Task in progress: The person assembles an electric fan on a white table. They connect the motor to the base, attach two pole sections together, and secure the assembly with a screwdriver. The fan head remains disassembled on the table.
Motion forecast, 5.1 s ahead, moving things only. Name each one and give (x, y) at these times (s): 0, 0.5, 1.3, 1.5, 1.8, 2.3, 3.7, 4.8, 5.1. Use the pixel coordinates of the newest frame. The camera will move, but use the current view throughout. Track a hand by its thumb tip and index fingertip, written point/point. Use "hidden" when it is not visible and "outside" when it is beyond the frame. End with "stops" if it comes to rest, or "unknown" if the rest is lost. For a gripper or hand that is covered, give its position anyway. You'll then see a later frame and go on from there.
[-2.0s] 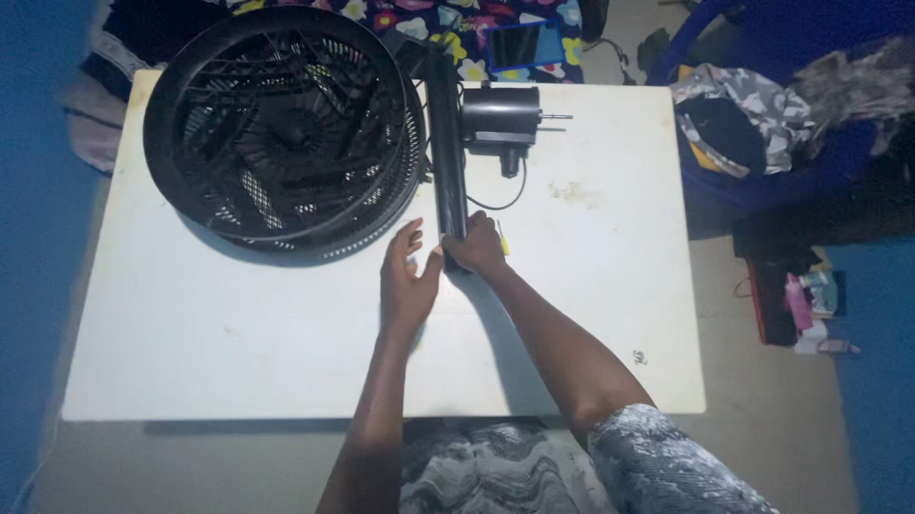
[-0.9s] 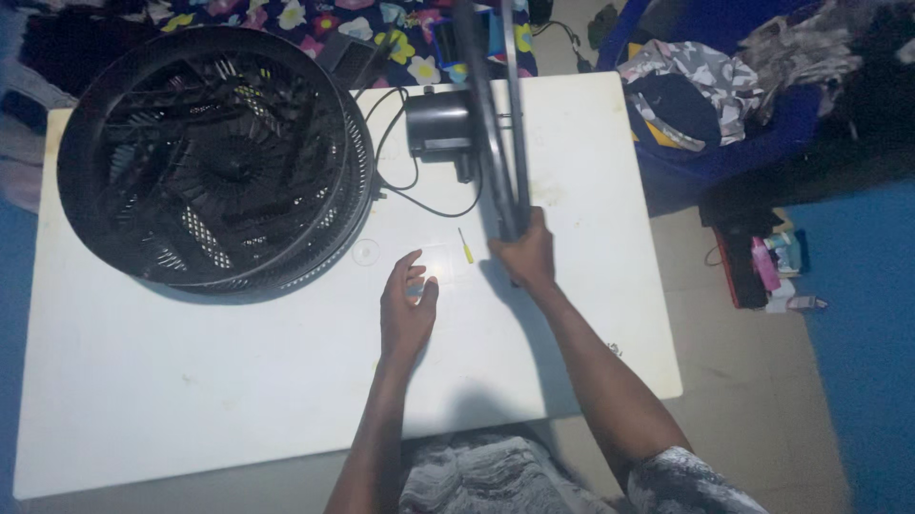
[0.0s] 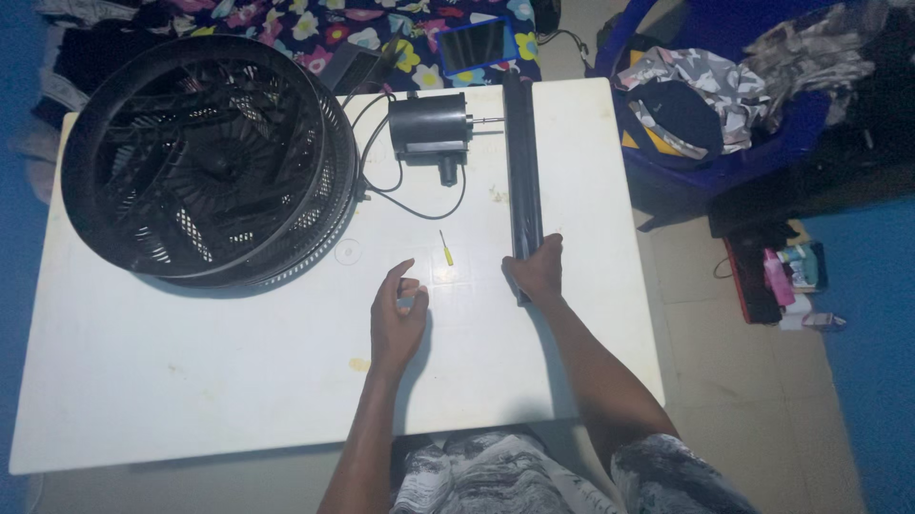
black fan motor: (429, 128) (429, 128) (429, 128) (429, 128) (429, 128) (429, 128) (429, 128) (418, 145) (421, 147)
left hand: (423, 292)/(412, 263) (422, 290)/(410, 261) (413, 302)/(397, 268) (408, 310)/(390, 277) (390, 335)/(371, 303) (290, 395)/(272, 359) (295, 271)/(284, 233) (301, 286)/(290, 251) (302, 284)/(293, 250)
right hand: (508, 262)/(540, 247) (512, 268)/(546, 252) (508, 264)/(552, 239) (513, 272)/(549, 244) (518, 300)/(552, 276) (473, 348)/(492, 332) (426, 160)/(456, 139) (433, 102)/(435, 118) (437, 108)/(439, 129)

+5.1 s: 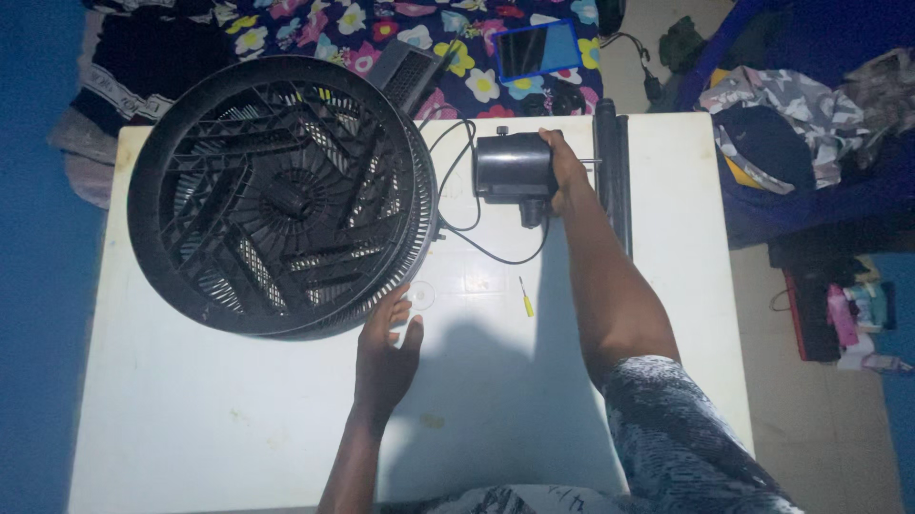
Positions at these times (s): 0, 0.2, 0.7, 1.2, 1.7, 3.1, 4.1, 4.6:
black fan motor: (513, 167) (516, 172) (541, 188) (504, 295) (385, 418) (297, 463) (271, 487) (271, 487)
black power cord: (457, 226) (457, 226) (460, 209) (457, 183) (456, 235) (459, 247) (459, 247) (455, 203)
left hand: (417, 321)/(406, 284) (426, 318)/(417, 281) (461, 302)/(452, 261) (447, 299)/(429, 249) (359, 394)/(369, 360) (317, 420)/(322, 394) (372, 397)/(366, 358) (409, 378)/(402, 336)
right hand: (543, 131)/(533, 148) (550, 137)/(542, 142) (592, 170)/(571, 163) (552, 274)/(555, 248) (405, 405)/(448, 359) (309, 461)/(341, 398) (439, 337)/(461, 314) (447, 244)/(451, 204)

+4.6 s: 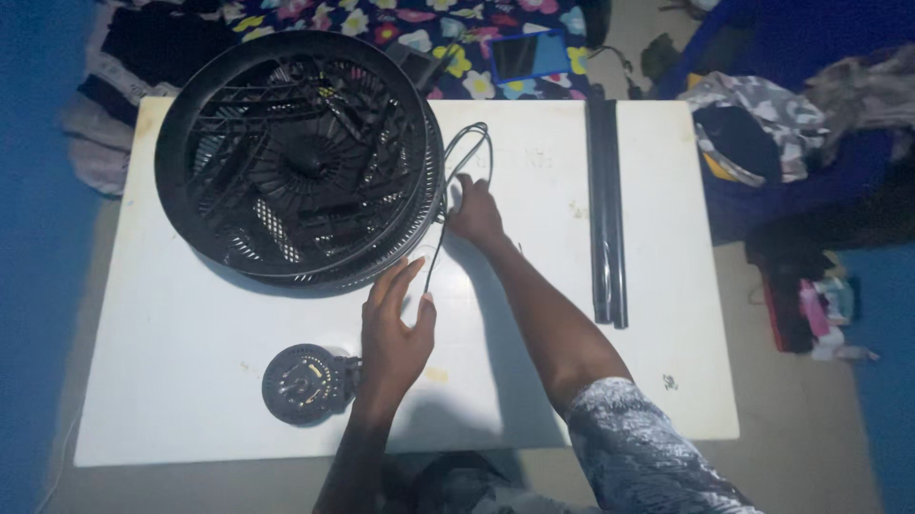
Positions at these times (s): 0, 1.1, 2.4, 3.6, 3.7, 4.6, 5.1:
black power cord: (465, 168) (472, 220) (308, 447) (229, 305) (236, 301) (196, 288) (196, 288)
left hand: (428, 298)/(423, 258) (423, 289)/(425, 256) (391, 321)/(364, 210) (258, 301)/(275, 302) (271, 303)/(286, 307) (291, 286)/(295, 304) (273, 306)/(261, 314)
right hand: (454, 212)/(460, 174) (494, 198)/(483, 183) (420, 292)/(398, 274) (407, 304)/(417, 279) (411, 306)/(419, 282) (433, 314)/(443, 288) (466, 319)/(472, 294)

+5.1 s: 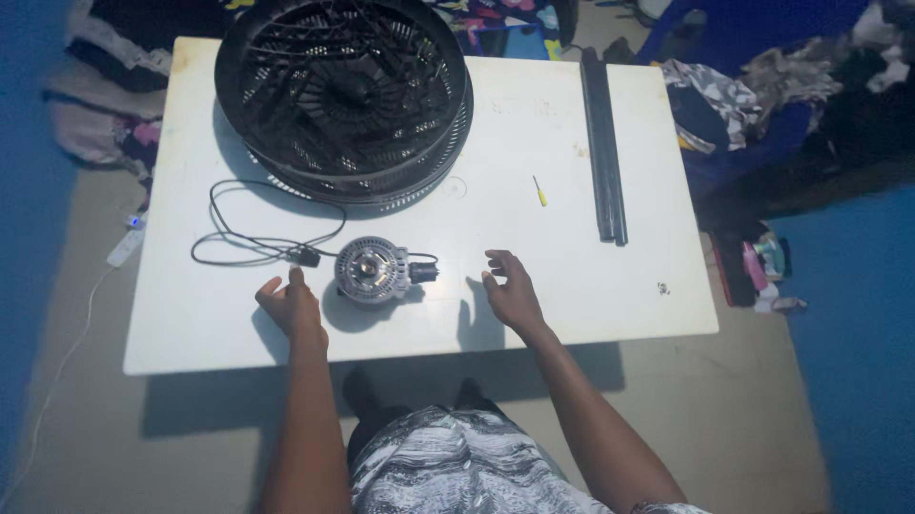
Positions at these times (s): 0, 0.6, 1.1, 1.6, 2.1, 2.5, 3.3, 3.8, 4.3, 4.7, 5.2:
black fan motor: (372, 271) (362, 273) (363, 271) (365, 267) (364, 258) (362, 276) (373, 294) (374, 294) (369, 286) (375, 288) (400, 280)
left hand: (297, 269)/(280, 279) (385, 264)/(349, 248) (373, 269)/(347, 245) (375, 255)/(347, 230) (393, 275)/(342, 230) (386, 252)/(348, 242) (389, 259)/(347, 272) (390, 260)/(348, 275) (380, 262)/(328, 259) (369, 272)/(335, 267) (382, 260)/(364, 243)
right hand: (485, 275)/(488, 254) (428, 264)/(422, 284) (427, 274)/(421, 266) (425, 258)/(419, 270) (426, 247)/(419, 263) (430, 248)/(421, 267) (434, 268)/(421, 281) (438, 275)/(426, 277) (442, 280)/(437, 278) (413, 290)/(414, 298) (423, 265)/(431, 267)

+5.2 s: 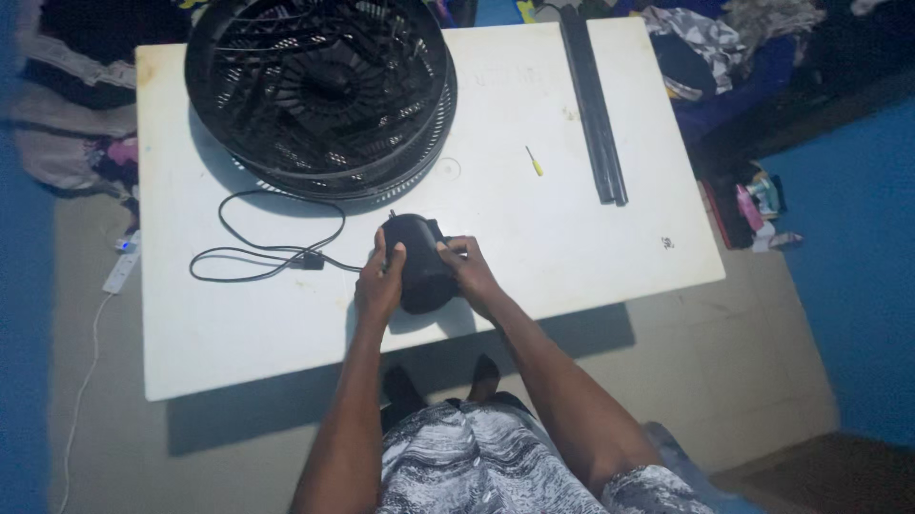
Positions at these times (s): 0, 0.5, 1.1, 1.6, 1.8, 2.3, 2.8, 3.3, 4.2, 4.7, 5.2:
black fan motor: (419, 263) (427, 223) (427, 212) (399, 236) (396, 244) (400, 238) (386, 235) (389, 232) (399, 237) stops
left hand: (402, 246)/(380, 230) (436, 238)/(403, 194) (447, 239)/(399, 187) (422, 226)/(364, 235) (415, 228)/(362, 244) (411, 231)/(369, 243) (391, 236)/(365, 247) (395, 246)/(352, 250) (496, 266)/(478, 252) (551, 221)/(544, 206) (601, 181)/(595, 164)
right hand: (442, 246)/(449, 247) (459, 190)/(441, 206) (458, 177)/(441, 218) (460, 239)/(459, 251) (458, 249)/(449, 250) (455, 253)/(453, 241) (439, 256)/(445, 231) (441, 264)/(449, 233) (565, 243)/(562, 218) (597, 213)/(597, 203) (602, 183)/(610, 181)

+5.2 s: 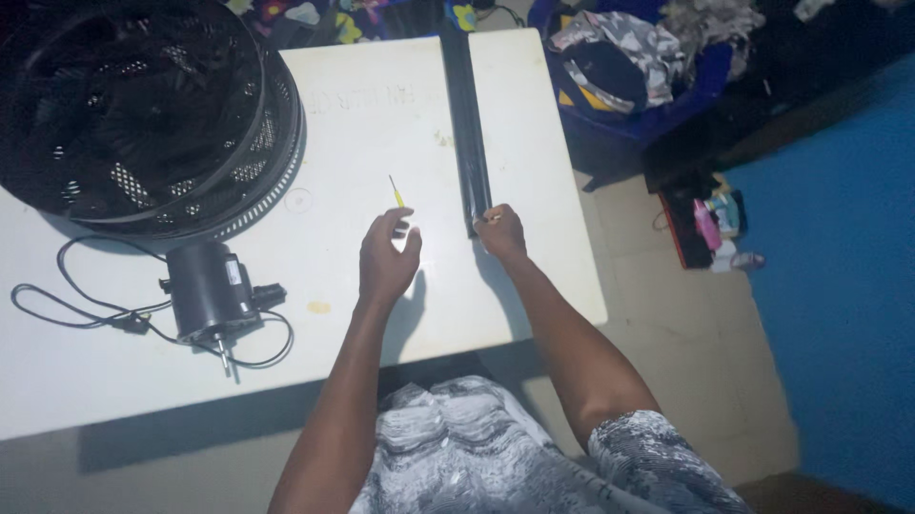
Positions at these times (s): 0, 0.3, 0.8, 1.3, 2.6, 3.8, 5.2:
thick black pole: (466, 131) (467, 125) (467, 127) (446, 139) (382, 216) (403, 185) (514, 178)
thin black pole: (479, 136) (479, 136) (479, 136) (479, 136) (501, 139) (359, 151) (286, 165)
left hand: (417, 230)/(411, 212) (425, 250)/(412, 231) (419, 264)/(398, 241) (432, 208)/(407, 192) (418, 257)/(385, 244) (421, 204)/(395, 199) (336, 183)/(344, 195)
right hand: (475, 222)/(488, 219) (470, 219)/(490, 204) (464, 219)/(485, 217) (436, 246)/(432, 247) (503, 208)/(504, 213) (413, 257)/(412, 250) (516, 161)/(496, 175)

